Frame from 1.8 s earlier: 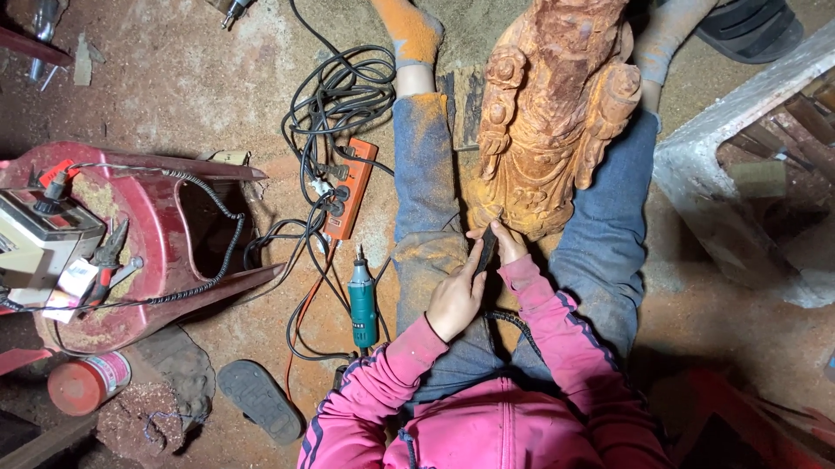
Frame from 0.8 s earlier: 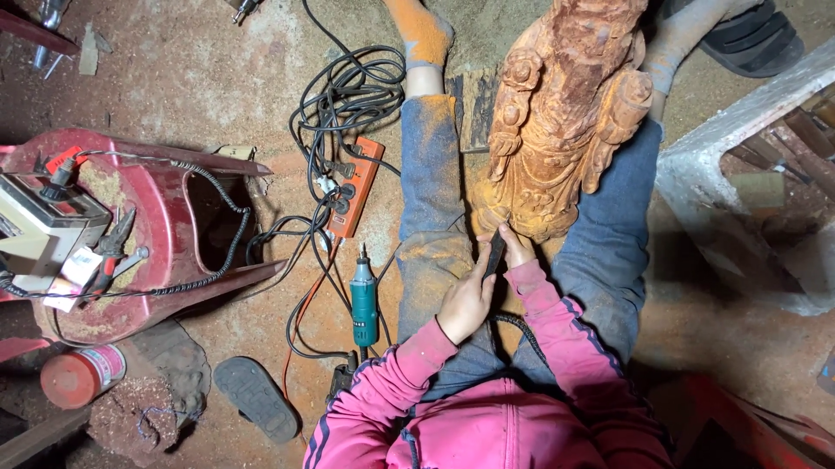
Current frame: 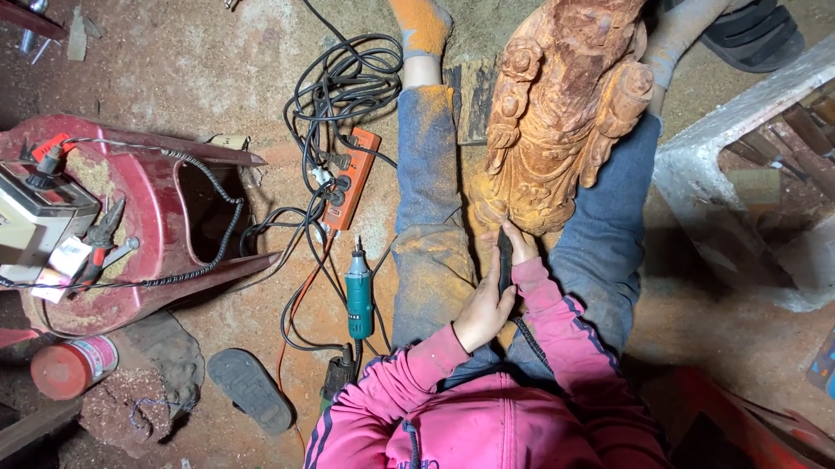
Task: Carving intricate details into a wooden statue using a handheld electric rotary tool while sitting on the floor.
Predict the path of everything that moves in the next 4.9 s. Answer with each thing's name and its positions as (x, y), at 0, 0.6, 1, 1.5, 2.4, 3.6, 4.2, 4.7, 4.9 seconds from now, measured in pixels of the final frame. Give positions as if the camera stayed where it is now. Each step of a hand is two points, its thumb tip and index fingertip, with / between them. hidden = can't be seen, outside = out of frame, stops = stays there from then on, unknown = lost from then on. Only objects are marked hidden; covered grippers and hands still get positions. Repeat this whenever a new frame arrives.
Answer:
black rotary carving handpiece: (505, 261) (506, 260) (510, 267) (496, 265) (502, 266) (500, 275) (463, 245) (459, 231) (456, 227)
left hand: (515, 289)/(499, 245) (513, 289)/(495, 245) (522, 301)/(500, 254) (498, 300)/(488, 252) (507, 302)/(496, 253) (506, 311)/(492, 260) (462, 261)/(469, 233) (450, 245)/(466, 220) (444, 242)/(462, 218)
right hand: (506, 220)/(486, 231) (502, 224)/(487, 234) (503, 230)/(489, 240) (502, 228)/(485, 239) (510, 229)/(488, 239) (503, 235)/(483, 245) (484, 219)/(476, 221) (487, 212)/(475, 211) (484, 212)/(474, 211)

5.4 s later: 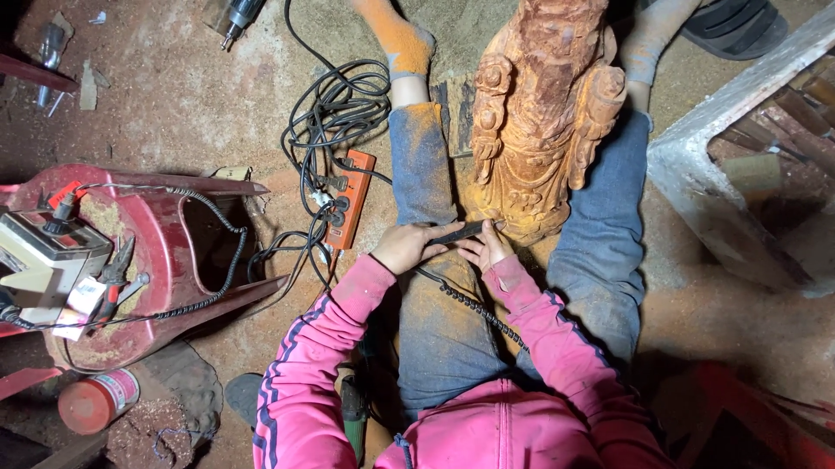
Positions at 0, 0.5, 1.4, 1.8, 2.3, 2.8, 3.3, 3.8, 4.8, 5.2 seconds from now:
black rotary carving handpiece: (458, 233) (481, 287) (494, 297) (491, 301) (536, 296) (542, 282) (537, 277) (532, 275) (533, 276) (526, 274)
left hand: (443, 248)/(461, 224) (483, 310)/(482, 271) (502, 321)/(496, 285) (500, 323)/(494, 288) (543, 319)/(529, 282) (555, 306)/(532, 268) (546, 299)/(528, 263) (540, 298)/(524, 264) (541, 300)/(525, 265) (533, 299)/(518, 265)
right hand: (486, 219)/(474, 219) (497, 250)/(484, 253) (500, 261)/(490, 268) (489, 266)/(484, 273) (526, 258)/(519, 265) (536, 239)/(529, 251) (533, 235)/(529, 254) (529, 233)/(526, 254) stops

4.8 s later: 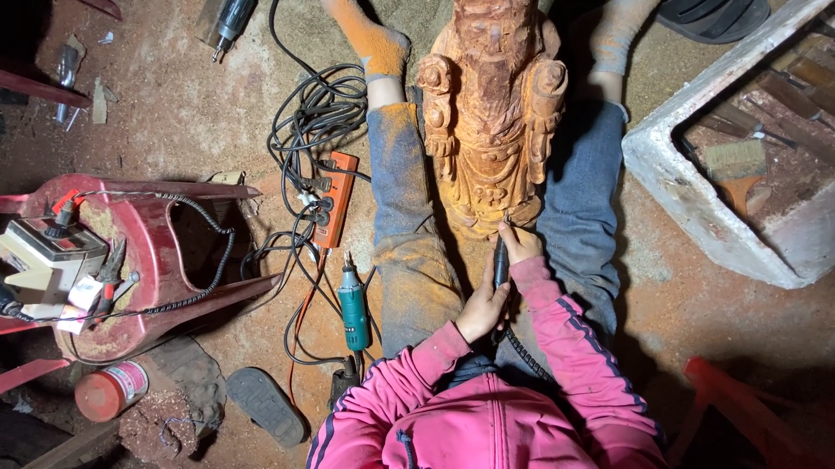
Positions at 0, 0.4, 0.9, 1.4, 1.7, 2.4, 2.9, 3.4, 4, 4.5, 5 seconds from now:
black rotary carving handpiece: (501, 263) (495, 261) (496, 261) (493, 264) (484, 264) (457, 244) (456, 239) (455, 241) (452, 243) (452, 242) (462, 244)
left hand: (507, 286)/(493, 253) (499, 286)/(487, 253) (500, 286)/(489, 251) (497, 287)/(486, 253) (489, 284)/(477, 252) (455, 255)/(458, 231) (450, 250)/(456, 226) (446, 253)/(454, 228) (444, 255)/(450, 230) (441, 258)/(447, 231) (451, 259)/(457, 234)
right hand: (495, 222)/(497, 243) (492, 222)/(495, 244) (493, 222)/(495, 244) (489, 226)/(492, 246) (483, 225)/(486, 246) (480, 217)/(476, 237) (480, 215)/(473, 235) (477, 219)/(472, 237) (475, 220)/(470, 239) (473, 219)/(468, 238) (483, 221)/(478, 238)

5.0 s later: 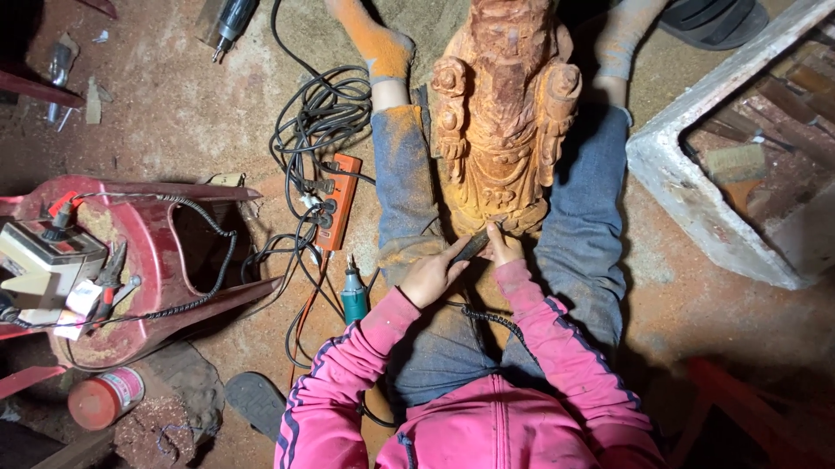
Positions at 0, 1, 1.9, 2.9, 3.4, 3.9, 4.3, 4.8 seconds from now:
black rotary carving handpiece: (470, 249) (500, 314) (484, 265) (488, 259) (490, 254) (488, 256) (486, 258) (462, 249)
left hand: (462, 264)/(467, 239) (503, 341)/(495, 307) (493, 287)/(490, 270) (494, 279)/(491, 262) (504, 280)/(503, 265) (504, 284)/(504, 270) (499, 279)/(498, 265) (469, 270)/(464, 254)
right hand: (489, 225)/(483, 242) (493, 286)/(505, 309) (471, 244)/(494, 258) (476, 233)/(498, 250) (474, 229)/(498, 244) (473, 225)/(498, 243) (470, 226)/(496, 242) (464, 215)/(478, 236)

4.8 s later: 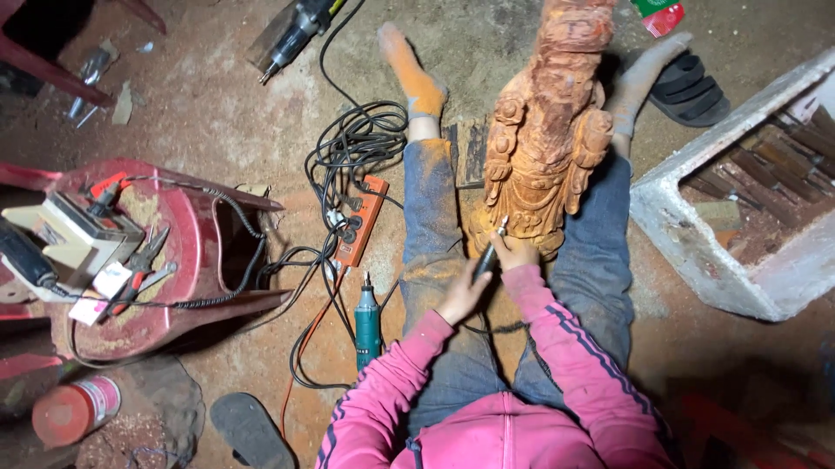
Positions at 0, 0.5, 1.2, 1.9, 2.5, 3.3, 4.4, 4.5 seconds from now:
black rotary carving handpiece: (487, 258) (463, 231) (461, 231) (464, 237) (477, 249) (478, 252) (475, 262) (497, 280)
left hand: (496, 272)/(489, 261) (462, 242)/(459, 229) (460, 242)/(459, 227) (465, 247)/(463, 235) (479, 258)/(470, 249) (475, 263)/(471, 244) (474, 276)/(472, 261) (498, 298)/(493, 283)
right hand: (489, 230)/(498, 251) (482, 216)/(483, 223) (485, 218)/(482, 226) (486, 223)/(482, 233) (490, 227)/(486, 242) (488, 230)/(487, 238) (492, 250)/(490, 256) (508, 267)/(505, 275)

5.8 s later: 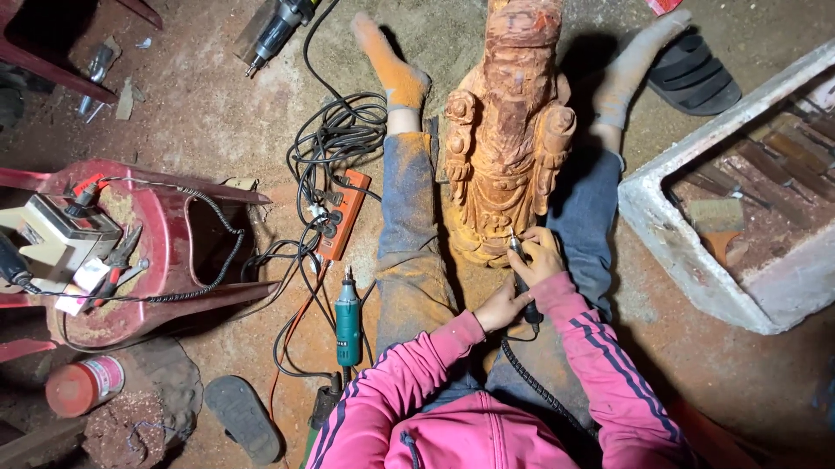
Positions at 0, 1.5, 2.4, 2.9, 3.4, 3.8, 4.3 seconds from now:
black rotary carving handpiece: (521, 274) (489, 253) (485, 254) (488, 259) (490, 257) stops
left hand: (537, 298)/(525, 289) (497, 265)/(488, 266) (493, 268)/(483, 269) (496, 271)/(486, 272) (499, 270)/(488, 272) (503, 269)/(492, 273) (505, 267)/(494, 270)
right hand: (505, 254)/(524, 259) (495, 233)/(502, 244) (492, 236)/(498, 246) (493, 239)/(499, 248) (494, 237)/(503, 242) stops

